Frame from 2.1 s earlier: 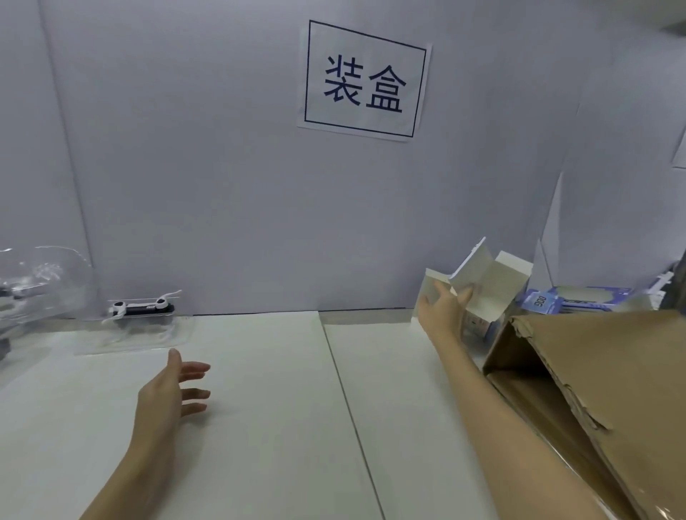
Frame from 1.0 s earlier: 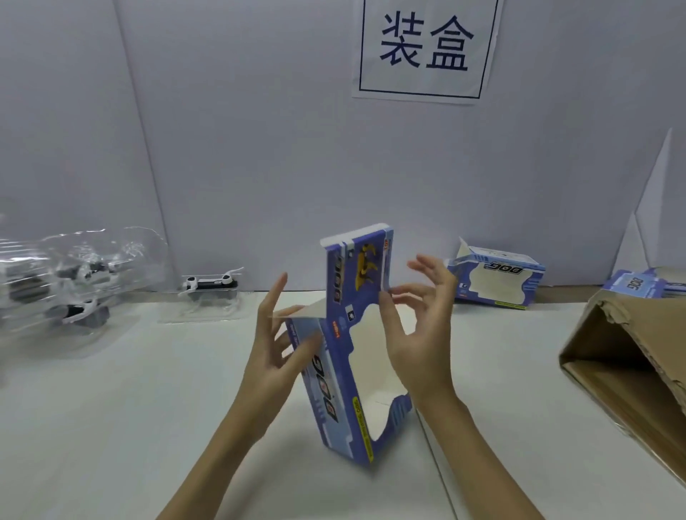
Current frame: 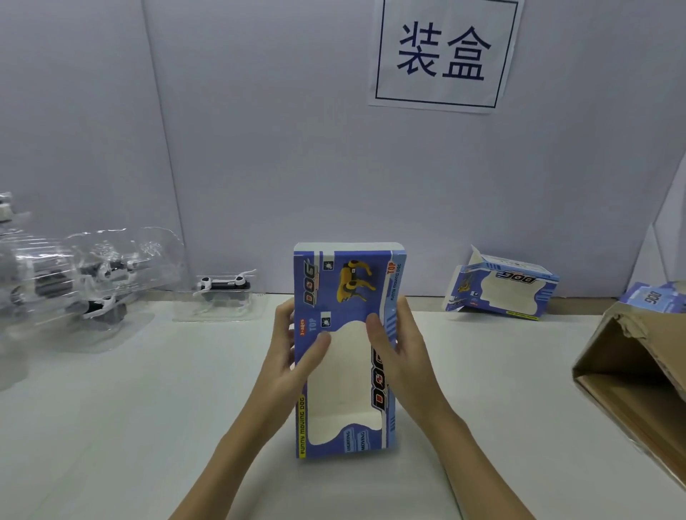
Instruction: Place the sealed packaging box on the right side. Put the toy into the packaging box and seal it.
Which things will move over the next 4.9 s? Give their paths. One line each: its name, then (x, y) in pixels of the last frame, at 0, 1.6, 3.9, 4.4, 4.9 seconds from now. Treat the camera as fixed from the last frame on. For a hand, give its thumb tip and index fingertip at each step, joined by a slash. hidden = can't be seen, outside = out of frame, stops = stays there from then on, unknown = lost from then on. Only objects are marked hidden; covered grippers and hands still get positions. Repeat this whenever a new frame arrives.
blue DOG packaging box: (347, 354) (332, 375) hidden hidden hidden
right hand: (365, 316)/(377, 286) (381, 308)/(380, 318) unknown

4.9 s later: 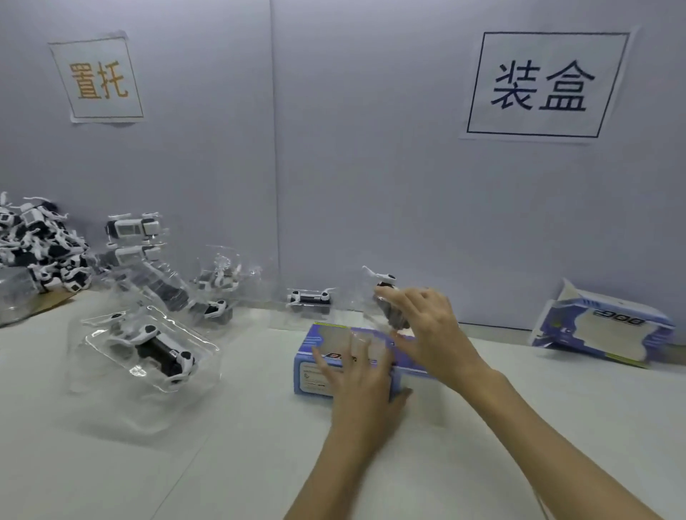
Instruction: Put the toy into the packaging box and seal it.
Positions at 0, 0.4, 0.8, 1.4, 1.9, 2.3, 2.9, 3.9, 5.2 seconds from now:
blue DOG packaging box: hidden (322, 346) (333, 331) (355, 338) (356, 336) (378, 347) (378, 340) (377, 347) (406, 353)
toy dog in clear tray: hidden (434, 351) (439, 366) (443, 389) (431, 411) (422, 422) (439, 402) (439, 404) (423, 416)

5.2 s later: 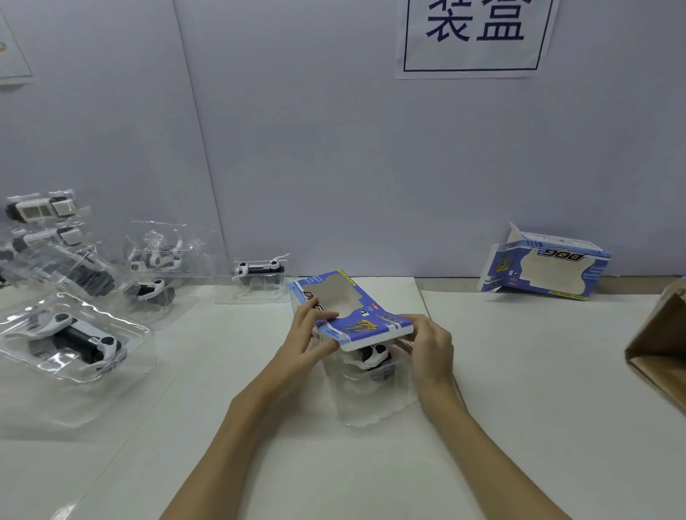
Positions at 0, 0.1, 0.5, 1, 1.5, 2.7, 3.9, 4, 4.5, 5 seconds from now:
blue DOG packaging box: (345, 311) (349, 314) (361, 324) (347, 300) (373, 327) (370, 337) (335, 332) (331, 332) (328, 333) (326, 331)
toy dog in clear tray: (368, 370) (373, 368) (354, 310) (356, 299) (370, 282) hidden hidden hidden hidden hidden
left hand: (340, 344)/(342, 318) (355, 359)/(347, 316) (356, 360)/(361, 315) (306, 291)/(288, 292) (354, 310)/(323, 259) (359, 313)/(339, 282) (399, 371)/(364, 283) (399, 365)/(365, 282) (395, 362)/(362, 283) (395, 353)/(367, 281)
right hand: (414, 329)/(393, 322) (426, 324)/(406, 317) (430, 304)/(393, 312) (407, 297)/(389, 281) (404, 288)/(425, 246) (403, 284)/(395, 278) (393, 297)/(388, 268) (388, 297)/(386, 265) (382, 300)/(380, 265) (381, 306)/(388, 268)

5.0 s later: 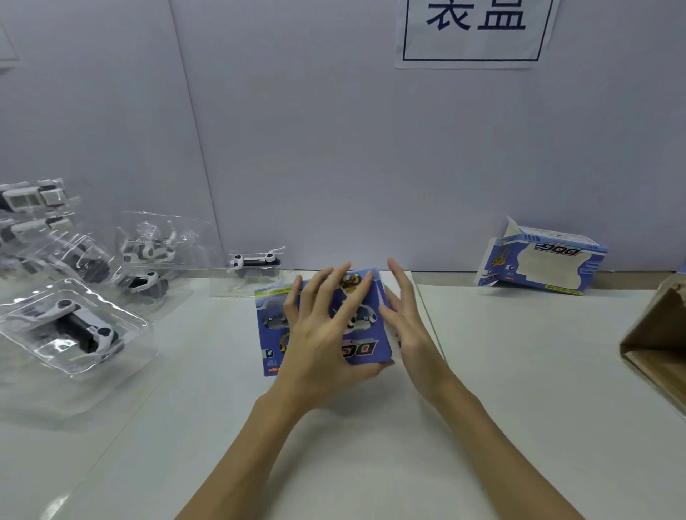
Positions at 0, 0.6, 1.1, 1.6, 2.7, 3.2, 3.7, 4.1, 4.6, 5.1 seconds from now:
blue DOG packaging box: (322, 324) (308, 317) (310, 312) (308, 316) (306, 308) (344, 325) (338, 289) (372, 303) (347, 328) (667, 211)
toy dog in clear tray: hidden hidden hidden hidden hidden hidden hidden (376, 306) (350, 320) (661, 197)
left hand: (391, 346)/(364, 273) (377, 321)/(358, 270) (378, 316)/(356, 266) (377, 325)/(357, 282) (365, 317)/(330, 267) (357, 329)/(315, 288) (294, 275)/(301, 286) (326, 287)/(325, 277) (317, 298)/(321, 300) (289, 289)/(293, 286)
right hand: (378, 299)/(386, 260) (372, 300)/(364, 267) (372, 298)/(365, 267) (372, 300)/(364, 262) (350, 314)/(362, 268) (401, 290)/(390, 286) (366, 311)/(389, 273) (421, 281)/(420, 288) (394, 298)/(391, 308) (598, 233)/(592, 253)

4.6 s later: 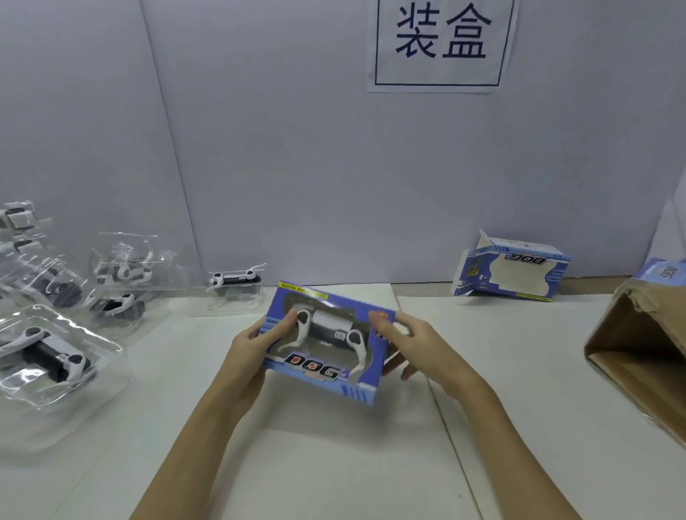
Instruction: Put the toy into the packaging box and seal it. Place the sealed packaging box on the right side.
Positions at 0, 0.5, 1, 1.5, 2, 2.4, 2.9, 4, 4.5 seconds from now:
blue DOG packaging box: (327, 343) (613, 224) hidden hidden hidden hidden hidden hidden hidden
toy dog in clear tray: (330, 336) (606, 212) hidden hidden hidden hidden hidden hidden hidden
blue DOG packaging box: (516, 269) (516, 269) (507, 265) (485, 264) (382, 268) (347, 295) (339, 330) (352, 337) (356, 338)
left hand: (297, 315)/(301, 316) (269, 306)/(274, 303) (342, 362)/(330, 342) (342, 366)/(330, 322) (342, 361)/(304, 306) (336, 327)/(291, 277) (298, 304)/(274, 286) (327, 300)/(310, 290) (328, 301)/(331, 292)
right hand: (372, 312)/(370, 321) (554, 245)/(552, 263) (451, 286)/(453, 270) (446, 285)/(442, 266) (372, 301)/(370, 295) (373, 304)/(388, 270) (357, 307)/(383, 264) (378, 294)/(379, 278) (395, 282)/(369, 278)

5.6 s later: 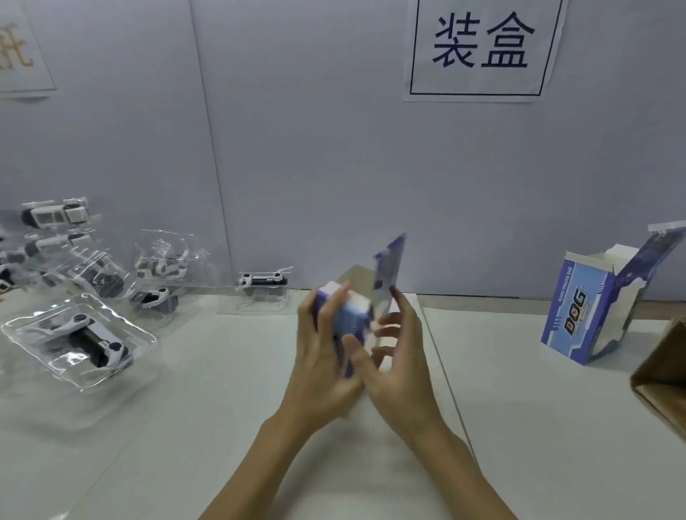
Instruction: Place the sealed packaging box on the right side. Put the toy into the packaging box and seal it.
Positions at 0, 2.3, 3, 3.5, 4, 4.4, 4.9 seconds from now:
blue DOG packaging box: (359, 311) (317, 333) (274, 324) (295, 318) (322, 323) (312, 319) (312, 321)
toy dog in clear tray: (81, 342) (317, 250) (396, 352) (360, 384) (363, 386) (375, 372) (379, 372)
left hand: (375, 350)/(343, 287) (348, 361)/(327, 334) (293, 342)/(280, 319) (288, 325)/(277, 302) (287, 349)/(312, 327) (292, 352)/(318, 329) (321, 354)/(325, 326)
right hand: (344, 336)/(384, 290) (336, 265)/(359, 252) (415, 344)/(418, 317) (367, 381)/(367, 348) (374, 370)/(370, 334) (380, 351)/(387, 322) (418, 333)/(408, 325)

